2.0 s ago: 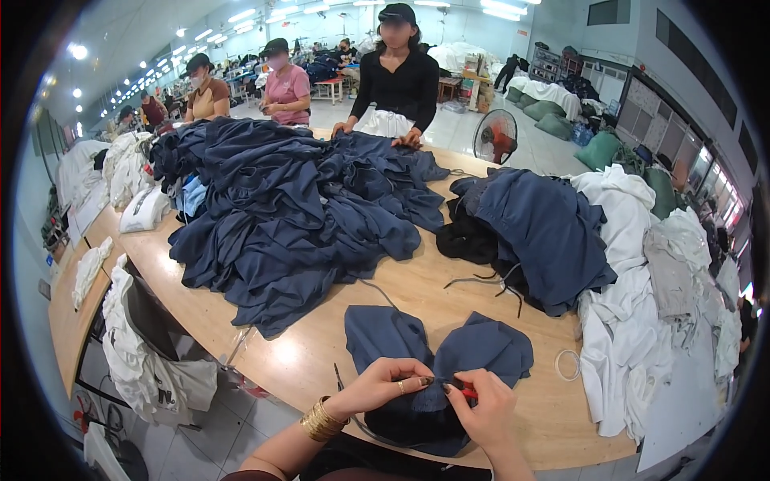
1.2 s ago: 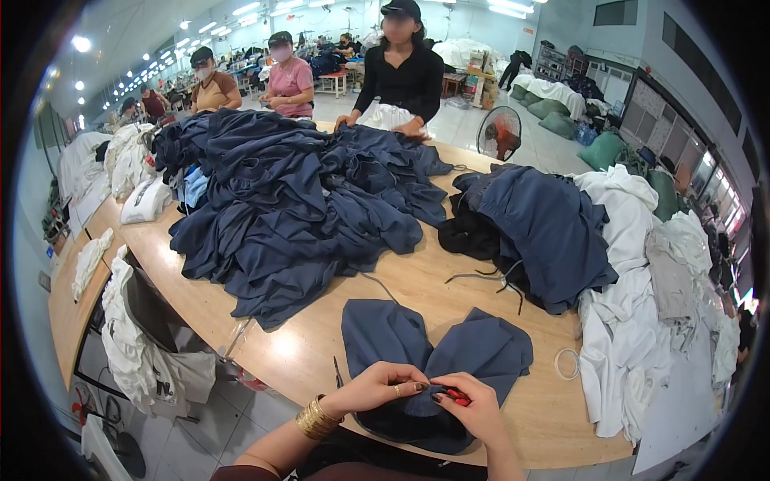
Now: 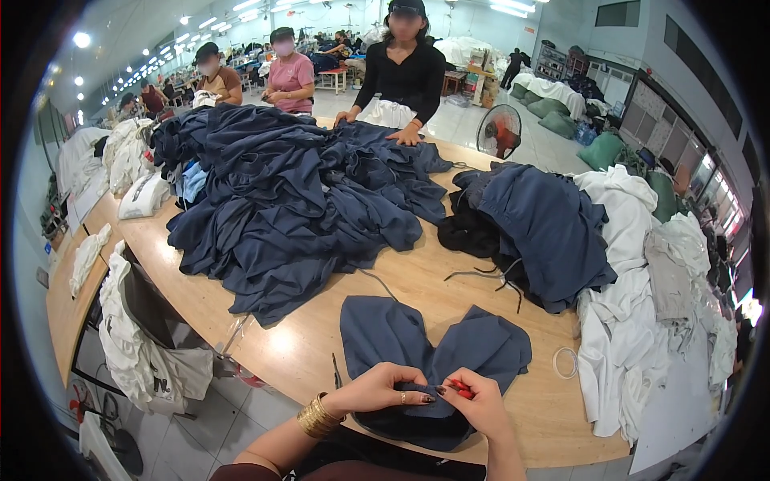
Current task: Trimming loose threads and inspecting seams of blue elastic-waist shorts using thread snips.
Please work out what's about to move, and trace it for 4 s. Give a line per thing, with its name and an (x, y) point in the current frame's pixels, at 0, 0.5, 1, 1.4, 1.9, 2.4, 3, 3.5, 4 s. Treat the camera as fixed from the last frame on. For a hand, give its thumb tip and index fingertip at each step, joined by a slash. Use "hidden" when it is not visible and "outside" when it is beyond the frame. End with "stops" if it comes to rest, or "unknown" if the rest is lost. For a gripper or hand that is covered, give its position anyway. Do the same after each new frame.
red thread snips: (458, 388) (456, 390) (459, 387) (465, 387) (464, 388) (466, 391) (463, 396) (505, 373) (486, 439)
left hand: (426, 400)/(425, 395) (424, 402)/(422, 397) (425, 402)/(425, 396) (428, 398)/(425, 393) (426, 397)/(424, 394) (421, 398)/(418, 394) (411, 410)/(407, 401) (428, 367)/(427, 379) (426, 374)/(426, 384)
right hand: (439, 392)/(446, 386) (437, 395)/(443, 389) (438, 390)/(444, 386) (444, 385)/(450, 384) (445, 388)/(450, 386) (442, 404)/(445, 391) (443, 398)/(448, 388) (481, 366)/(482, 352) (446, 433)/(447, 422)

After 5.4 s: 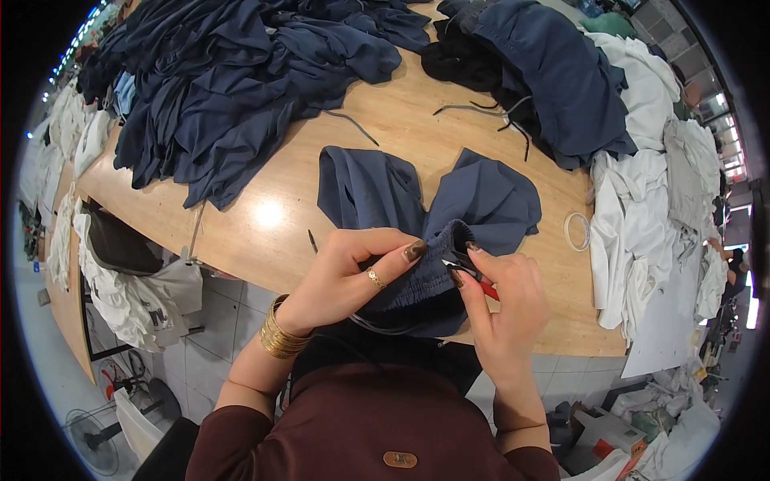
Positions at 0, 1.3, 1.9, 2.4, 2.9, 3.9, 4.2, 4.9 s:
red thread snips: (478, 280) (473, 279) (491, 268) (479, 278) (478, 278) (478, 262) (466, 269) (447, 307)
left hand: (412, 255)/(419, 250) (410, 253)/(415, 248) (408, 247)/(412, 250) (409, 255)/(417, 251) (411, 259)/(419, 258) (407, 256)/(420, 254) (397, 265)/(411, 265) (396, 245)/(405, 252)
right hand: (457, 274)/(472, 251) (456, 273)/(468, 249) (464, 267)/(479, 247) (452, 272)/(474, 262) (439, 273)/(457, 239) (452, 261)/(471, 251) (438, 281)/(451, 259) (422, 291)/(421, 273)

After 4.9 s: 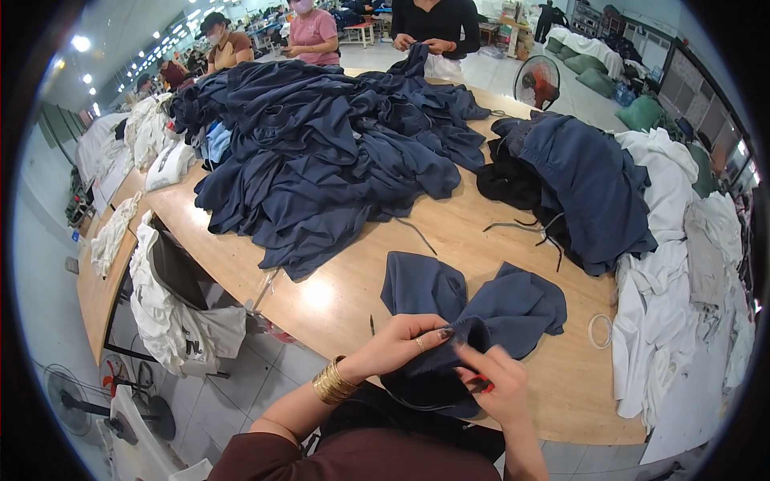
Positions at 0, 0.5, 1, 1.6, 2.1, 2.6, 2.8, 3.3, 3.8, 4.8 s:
red thread snips: (478, 385) (477, 382) (497, 357) (486, 364) (490, 363) (500, 364) (498, 363) (494, 360) (530, 344) (510, 366)
right hand: (459, 372)/(461, 356) (461, 370)/(462, 340) (479, 363)/(499, 325) (477, 359)/(490, 354) (475, 358)/(489, 351) (481, 357)/(497, 350) (479, 355)/(495, 349) (480, 355)/(493, 349) (507, 330)/(512, 325) (479, 366)/(485, 348)

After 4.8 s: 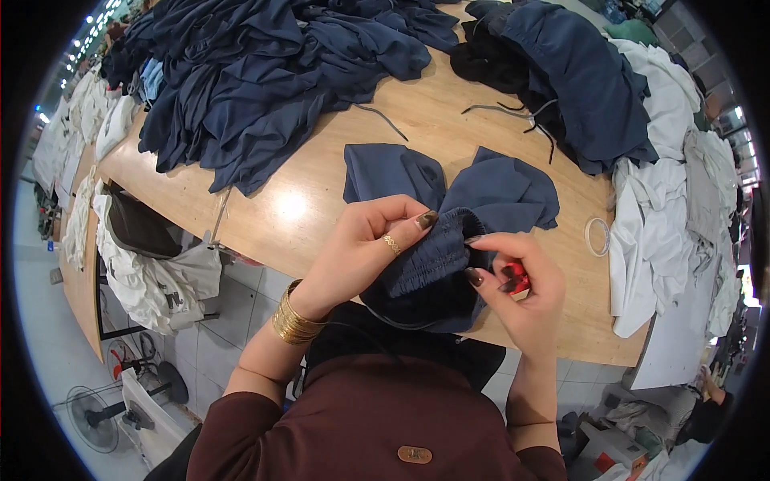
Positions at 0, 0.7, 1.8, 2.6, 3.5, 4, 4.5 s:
red thread snips: (513, 279) (487, 302) (468, 288) (486, 274) (483, 273) (481, 274) (478, 283)
left hand: (425, 222)/(433, 230) (433, 225)/(441, 195) (438, 228)/(446, 196) (438, 225)/(446, 193) stops
right hand: (472, 278)/(480, 255) (451, 288)/(457, 277) (466, 275)/(460, 263) (464, 265)/(466, 248) (448, 279)/(476, 264) (444, 278)/(474, 265) (443, 288)/(473, 271)

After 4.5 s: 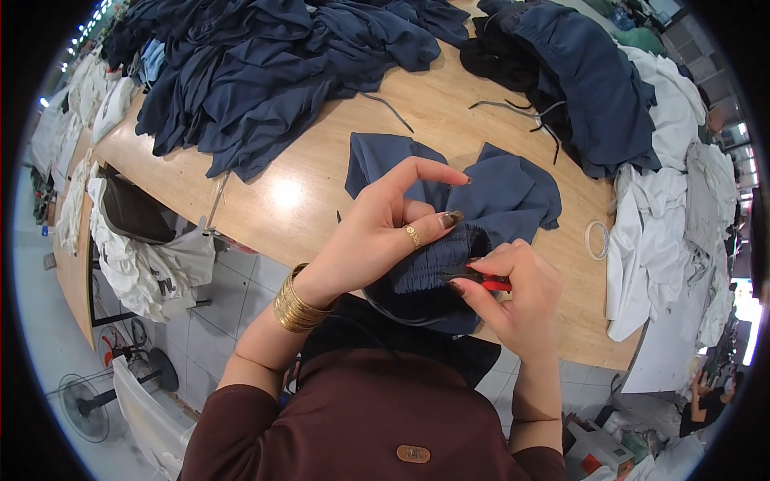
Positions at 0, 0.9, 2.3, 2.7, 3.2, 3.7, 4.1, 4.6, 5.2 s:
red thread snips: (485, 281) (487, 276) (489, 272) (513, 277) (502, 274) (493, 280) (495, 284) (491, 285) (485, 284)
left hand: (444, 222)/(454, 184) (444, 219)/(454, 182) (445, 249)/(459, 183) (446, 246)/(453, 184) (449, 250)/(453, 182) (450, 251)/(452, 184) (448, 251)/(454, 186) (451, 253)/(456, 188) (455, 254)/(459, 185)
right hand: (450, 285)/(481, 268) (455, 278)/(484, 267) (462, 269)/(485, 256) (465, 279)/(480, 249) (473, 275)/(495, 264) (467, 282)/(490, 271) (467, 285)/(490, 274) stops

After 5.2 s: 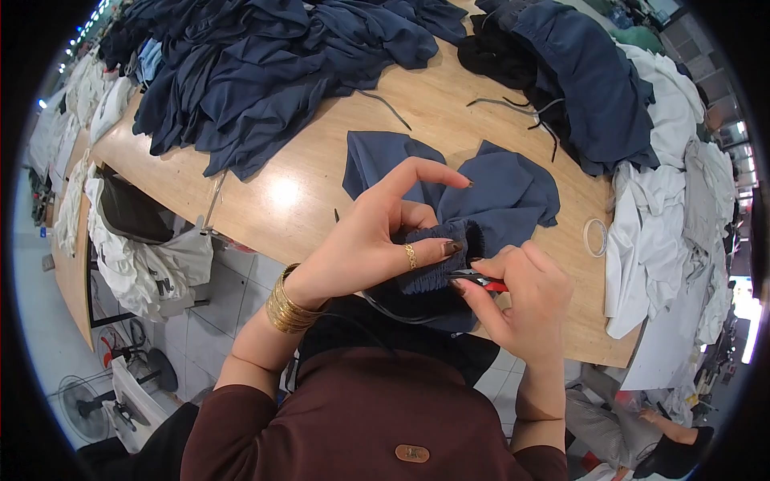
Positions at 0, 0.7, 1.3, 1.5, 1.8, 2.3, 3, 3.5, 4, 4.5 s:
red thread snips: (484, 281) (545, 284) (512, 276) (501, 276) (500, 282) (506, 290) (493, 292) (480, 297) (515, 309) (544, 294)
left hand: (453, 251)/(457, 182) (432, 224)/(444, 178) (440, 254)/(442, 168) (445, 254)/(445, 165) (446, 255)/(443, 164) (439, 257)/(446, 167) (444, 252)/(446, 162) (443, 266)/(455, 164) (451, 289)/(458, 170) (452, 289)/(457, 168)
right hand: (460, 282)/(484, 274) (484, 263)/(497, 258) (483, 271)/(499, 259) (478, 276)/(494, 264) (476, 277)/(495, 267) (464, 281)/(485, 256) (480, 266)/(489, 254) (478, 266)/(478, 240) (471, 290)/(467, 259) (498, 268)/(507, 260)

